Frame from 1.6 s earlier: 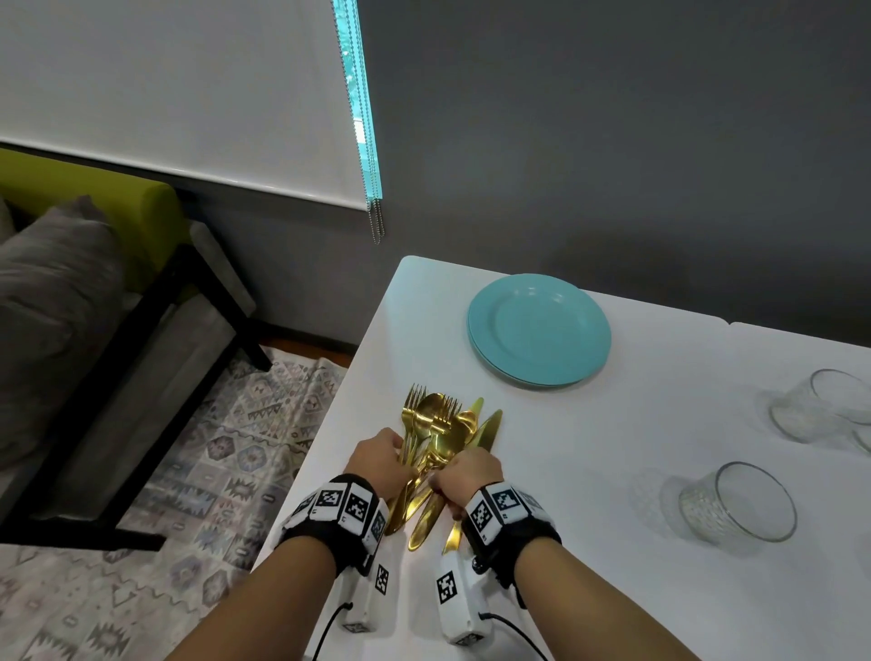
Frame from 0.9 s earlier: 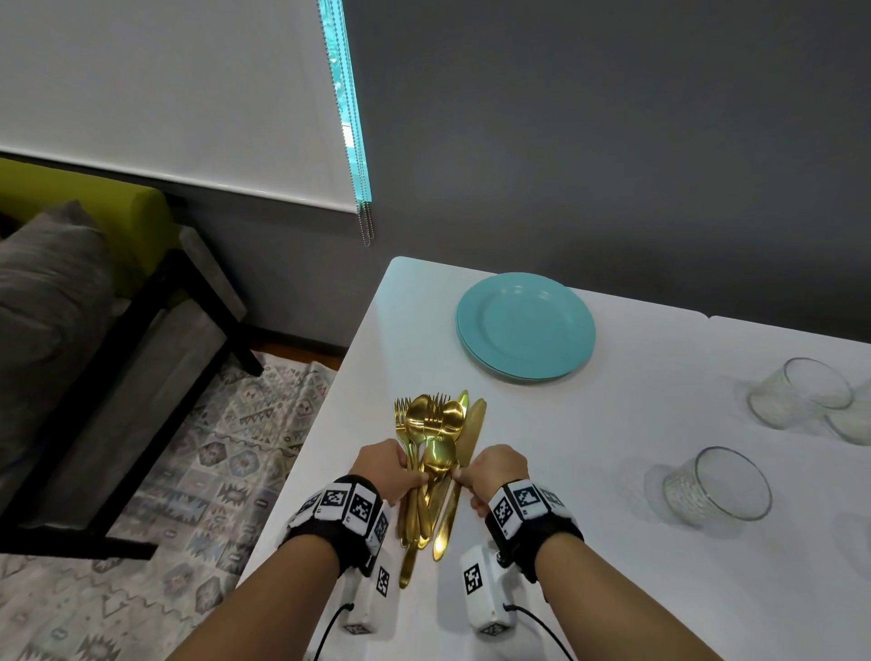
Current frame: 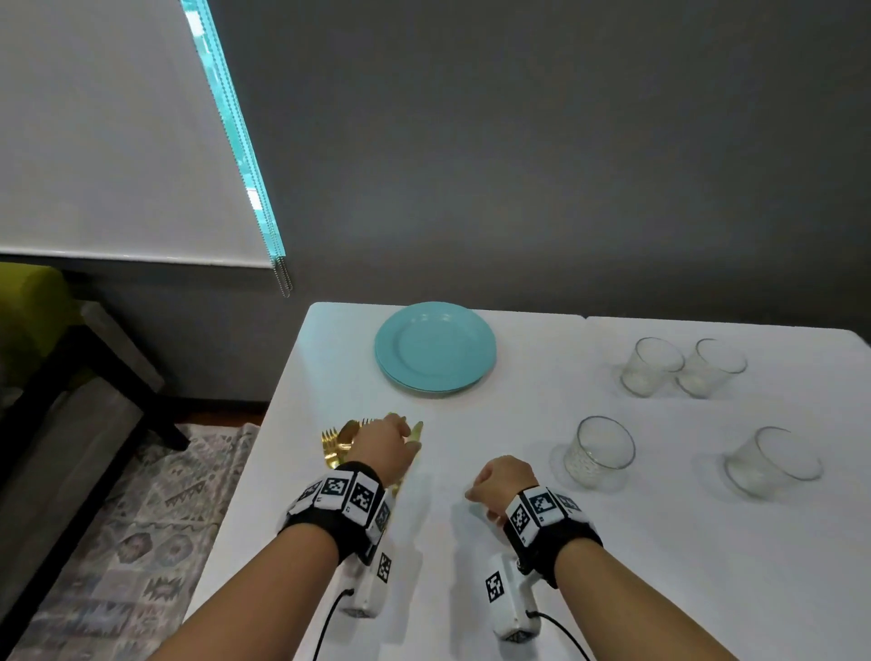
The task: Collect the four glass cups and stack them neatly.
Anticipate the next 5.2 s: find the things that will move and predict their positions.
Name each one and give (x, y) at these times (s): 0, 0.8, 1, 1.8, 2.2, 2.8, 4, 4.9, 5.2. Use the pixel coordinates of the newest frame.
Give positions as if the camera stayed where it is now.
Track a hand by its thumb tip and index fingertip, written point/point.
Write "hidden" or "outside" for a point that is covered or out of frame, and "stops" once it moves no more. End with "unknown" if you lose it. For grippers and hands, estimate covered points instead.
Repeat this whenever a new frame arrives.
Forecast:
clear glass cup: (599, 451) (608, 447) (614, 444) (519, 420) (474, 412) (476, 402) stops
clear glass cup: (772, 462) (772, 462) (767, 474) (631, 423) (543, 415) (528, 410) stops
clear glass cup: (651, 367) (651, 367) (651, 367) (651, 367) (651, 367) (651, 367) (661, 369) (546, 471) (490, 478)
clear glass cup: (710, 368) (710, 368) (710, 368) (710, 368) (710, 368) (710, 368) (712, 374) (626, 435) (607, 461)
left hand: (415, 437)/(405, 428) (626, 493)/(581, 436) (628, 483)/(588, 432) (544, 451)/(498, 418) (499, 439)/(456, 409) (515, 414)/(438, 365) (683, 394)/(642, 362) (559, 510)/(528, 449) (506, 519)/(471, 462)
right hand: (468, 492)/(477, 499) (761, 504)/(827, 506) (753, 492)/(805, 478) (625, 452)/(642, 418) (534, 440)/(555, 407) (531, 453)/(553, 397) (699, 389)/(723, 370) (608, 464)/(633, 432) (590, 496)/(615, 460)

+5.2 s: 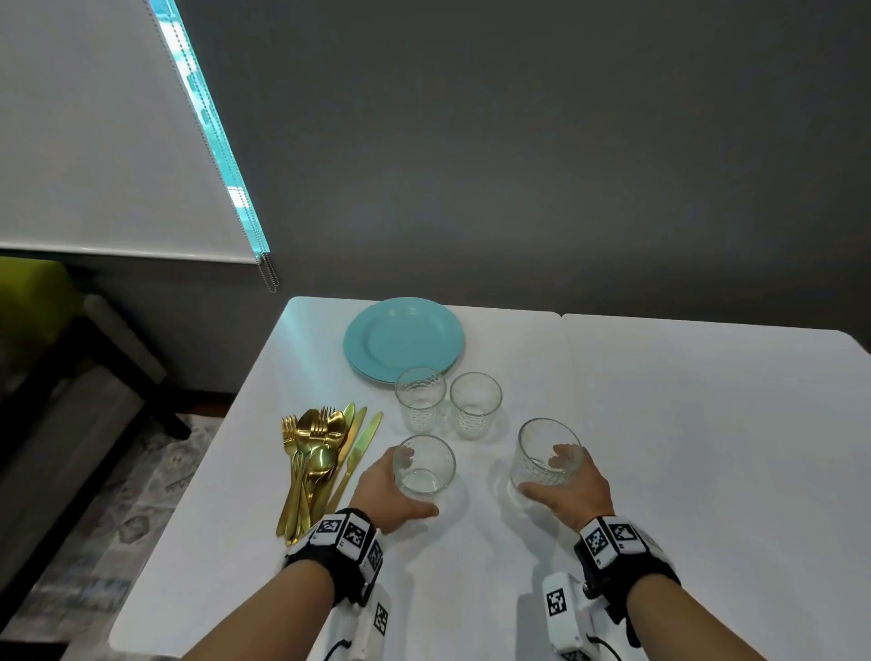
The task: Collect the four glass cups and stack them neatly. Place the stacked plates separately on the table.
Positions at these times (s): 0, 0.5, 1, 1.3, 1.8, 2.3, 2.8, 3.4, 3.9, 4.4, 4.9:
clear glass cup: (423, 467) (413, 451) stops
clear glass cup: (544, 454) (500, 463) (477, 459) stops
teal plate: (404, 339) (404, 339) (404, 339) (404, 339) (404, 339) (402, 340) (368, 322) (483, 321) (634, 367) (852, 447) outside
teal plate: hidden hidden hidden hidden hidden hidden hidden hidden (611, 472) (685, 423) (714, 407)
left hand: (436, 508)/(411, 453) (434, 489)/(399, 444) (434, 484)/(370, 417) (373, 403)/(362, 407) (369, 377)/(366, 385) (372, 365)/(369, 373) (324, 324)/(313, 324) (407, 305)/(417, 304) (531, 325)/(539, 340) (615, 377)/(615, 384) (643, 366)/(627, 370)
right hand: (522, 488)/(554, 453) (480, 500)/(510, 460) (461, 497)/(491, 456) (455, 499)/(487, 454) (535, 497)/(548, 449) (551, 465)/(565, 444) (557, 443)/(566, 429) (566, 293)/(558, 309) (768, 371)/(774, 360) outside outside

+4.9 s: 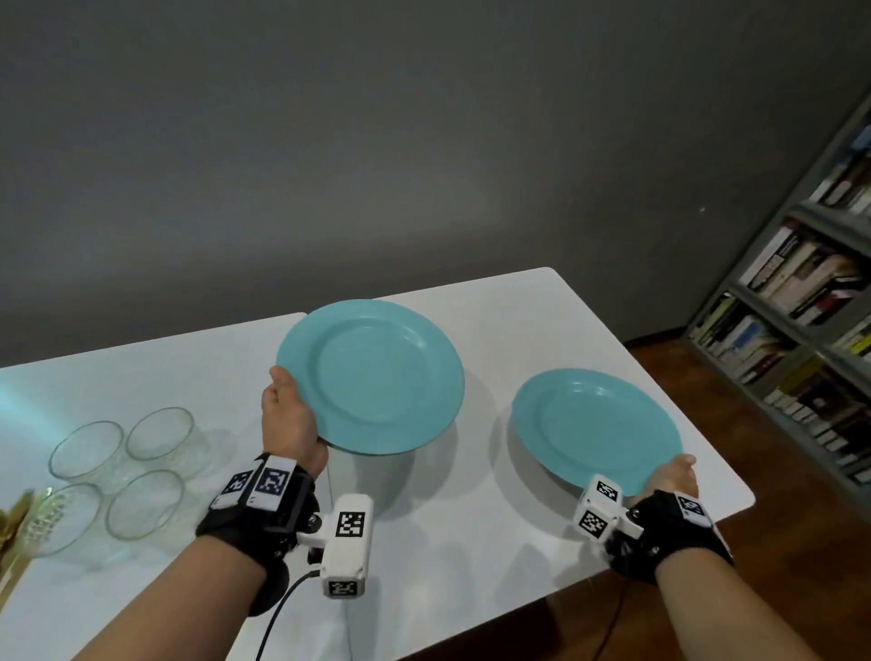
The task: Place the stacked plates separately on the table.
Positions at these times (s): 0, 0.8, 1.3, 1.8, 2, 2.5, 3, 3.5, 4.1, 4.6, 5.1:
teal plate: (596, 429) (606, 443) (611, 450) (609, 457) (607, 455) (614, 453) stops
teal plate: (370, 376) (395, 384) (405, 386) (412, 387) (412, 391) (422, 409) (378, 409) (352, 389) (429, 492) (419, 508) (409, 512)
teal plate: hidden hidden hidden hidden hidden hidden hidden (172, 440) (118, 406) (158, 424) (169, 425)
left hand: (270, 361)/(292, 364) (323, 360)/(334, 361) (338, 360)/(348, 362) (343, 361)/(352, 362) (337, 366)/(348, 368) (324, 398)/(356, 393) (251, 413)/(279, 398) (104, 446)/(149, 425) outside/(5, 438) outside/(43, 436) (3, 446)/(63, 424)
right hand: (683, 460)/(672, 470) (692, 468)/(668, 490) (695, 469)/(676, 504) (685, 482)/(662, 514) (672, 473)/(676, 505) (510, 376)/(489, 382) (464, 390)/(460, 380) (419, 383)/(403, 382) (480, 517)/(477, 522) (472, 539)/(464, 554) (438, 564)/(438, 572)

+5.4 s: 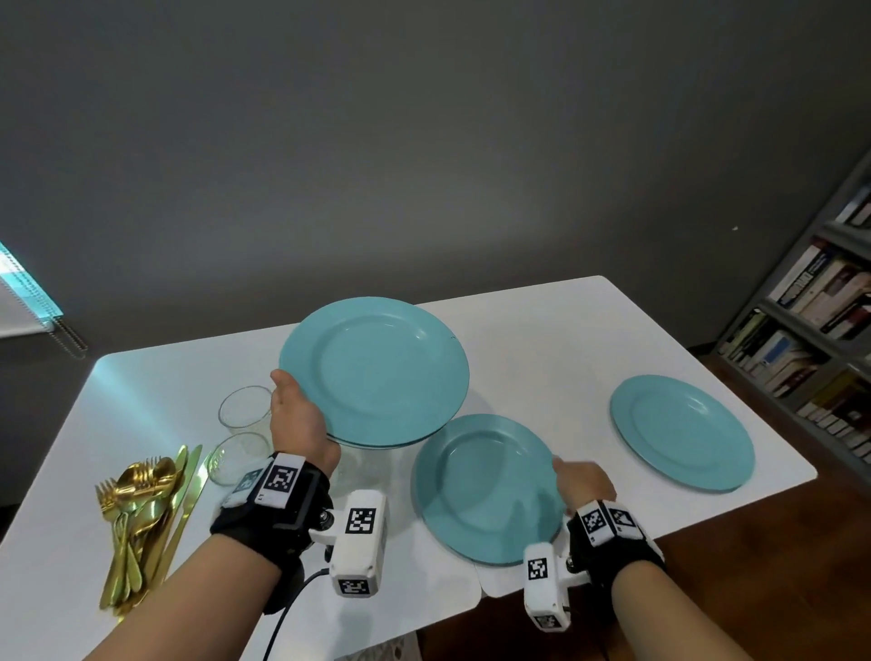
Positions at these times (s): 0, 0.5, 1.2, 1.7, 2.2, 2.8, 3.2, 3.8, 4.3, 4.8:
teal plate: (374, 371) (462, 344) (515, 305) (573, 318) (570, 327) (573, 325) (575, 321) (567, 313) stops
teal plate: hidden hidden (453, 306) (453, 297) (460, 295) (459, 298) (459, 299) (458, 303) (443, 332) (440, 337)
left hand: (274, 358)/(299, 366) (398, 320)/(424, 316) (418, 289)/(419, 293) (415, 280)/(415, 281) (418, 279)/(424, 275) (415, 282)/(426, 277) (416, 283)/(424, 278) (397, 279)/(410, 290) (326, 301)/(347, 311) (327, 307)/(349, 317)
right hand: (552, 457)/(553, 482) (546, 293)/(529, 303) (590, 267)/(573, 277) (607, 318)/(618, 330) (621, 317)/(609, 339) (628, 300)/(611, 324) (618, 298)/(615, 317) (507, 280)/(492, 293) (488, 313)/(474, 328) (483, 323)/(474, 344)

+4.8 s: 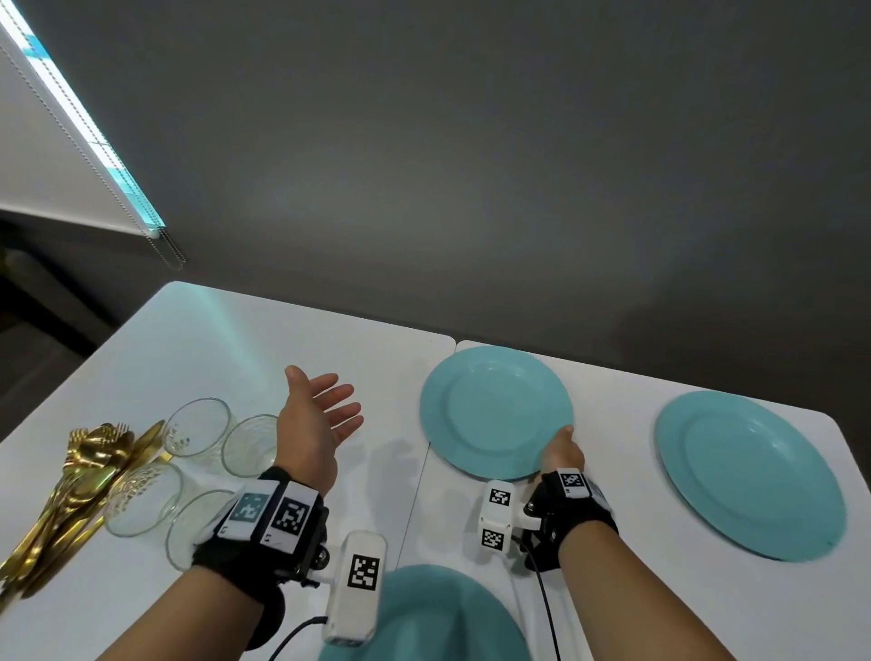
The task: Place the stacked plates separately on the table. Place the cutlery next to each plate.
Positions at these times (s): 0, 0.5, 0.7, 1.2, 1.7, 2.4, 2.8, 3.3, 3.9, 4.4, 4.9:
bunch of gold forks and spoons: (75, 491) (75, 491) (75, 491) (75, 491) (75, 491) (66, 487) (52, 483) (55, 486) outside outside (108, 491)
gold spoon: hidden hidden hidden hidden hidden hidden hidden hidden outside outside (238, 525)
left hand: (294, 362)/(340, 371) (301, 372)/(349, 381) (300, 378)/(349, 386) (280, 394)/(318, 404) (39, 407)/(56, 401) (82, 521)/(57, 505) (54, 513)/(35, 531) (58, 497)/(52, 509) (12, 465)/(6, 498) (19, 472)/(12, 500) (125, 507)/(120, 528)
right hand: (564, 423)/(540, 441) (550, 433)/(531, 445) (546, 440)/(529, 449) (542, 436)/(539, 450) (281, 397)/(276, 407) (47, 506)/(34, 515) (65, 515)/(61, 522) (75, 525)/(69, 535) outside/(14, 519) (7, 517)/(12, 521) (254, 547)/(252, 531)

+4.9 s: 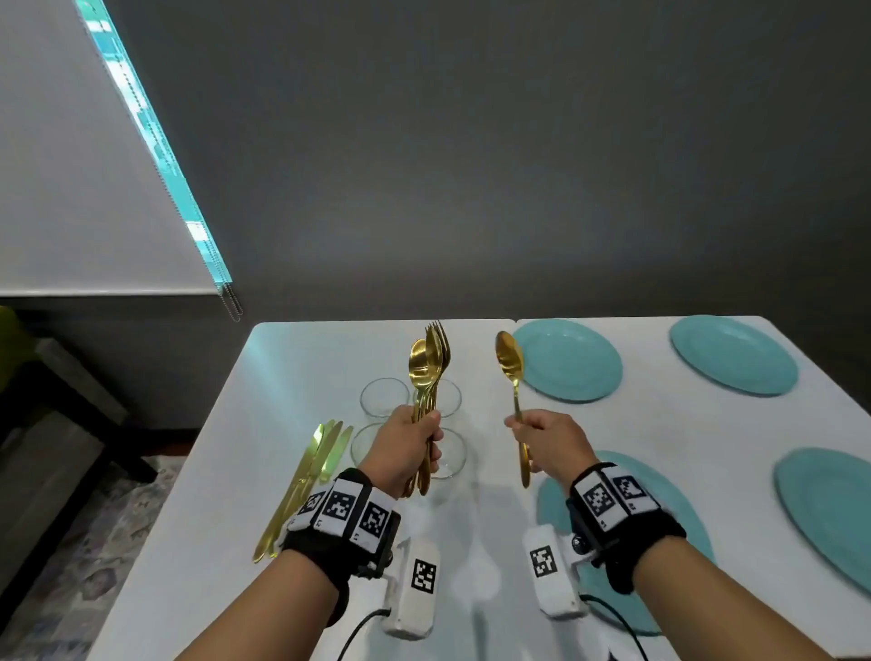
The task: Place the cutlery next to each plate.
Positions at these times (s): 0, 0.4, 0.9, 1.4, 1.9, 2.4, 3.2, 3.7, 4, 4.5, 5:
bunch of gold forks and spoons: (426, 398) (553, 419) (626, 449) (620, 450) (638, 451) (690, 454) (714, 457) (740, 459) (736, 453) stops
gold spoon: (516, 398) (699, 477) (737, 527) (719, 525) (761, 543) stops
gold spoon: hidden hidden hidden hidden hidden (752, 447) outside outside outside outside outside
left hand: (434, 410)/(434, 425) (575, 430)/(573, 439) (649, 459)/(649, 467) (644, 459)/(643, 466) (666, 468)/(656, 467) (719, 482)/(705, 476) (749, 479)/(729, 471) (773, 478)/(760, 472) (768, 471)/(753, 464) stops
right hand: (516, 420)/(503, 419) (708, 514)/(697, 506) (737, 565)/(745, 556) (718, 551)/(723, 545) (712, 491)/(726, 495) (706, 466)/(724, 473) (864, 453)/(858, 454) outside outside outside (868, 461)/(858, 463)

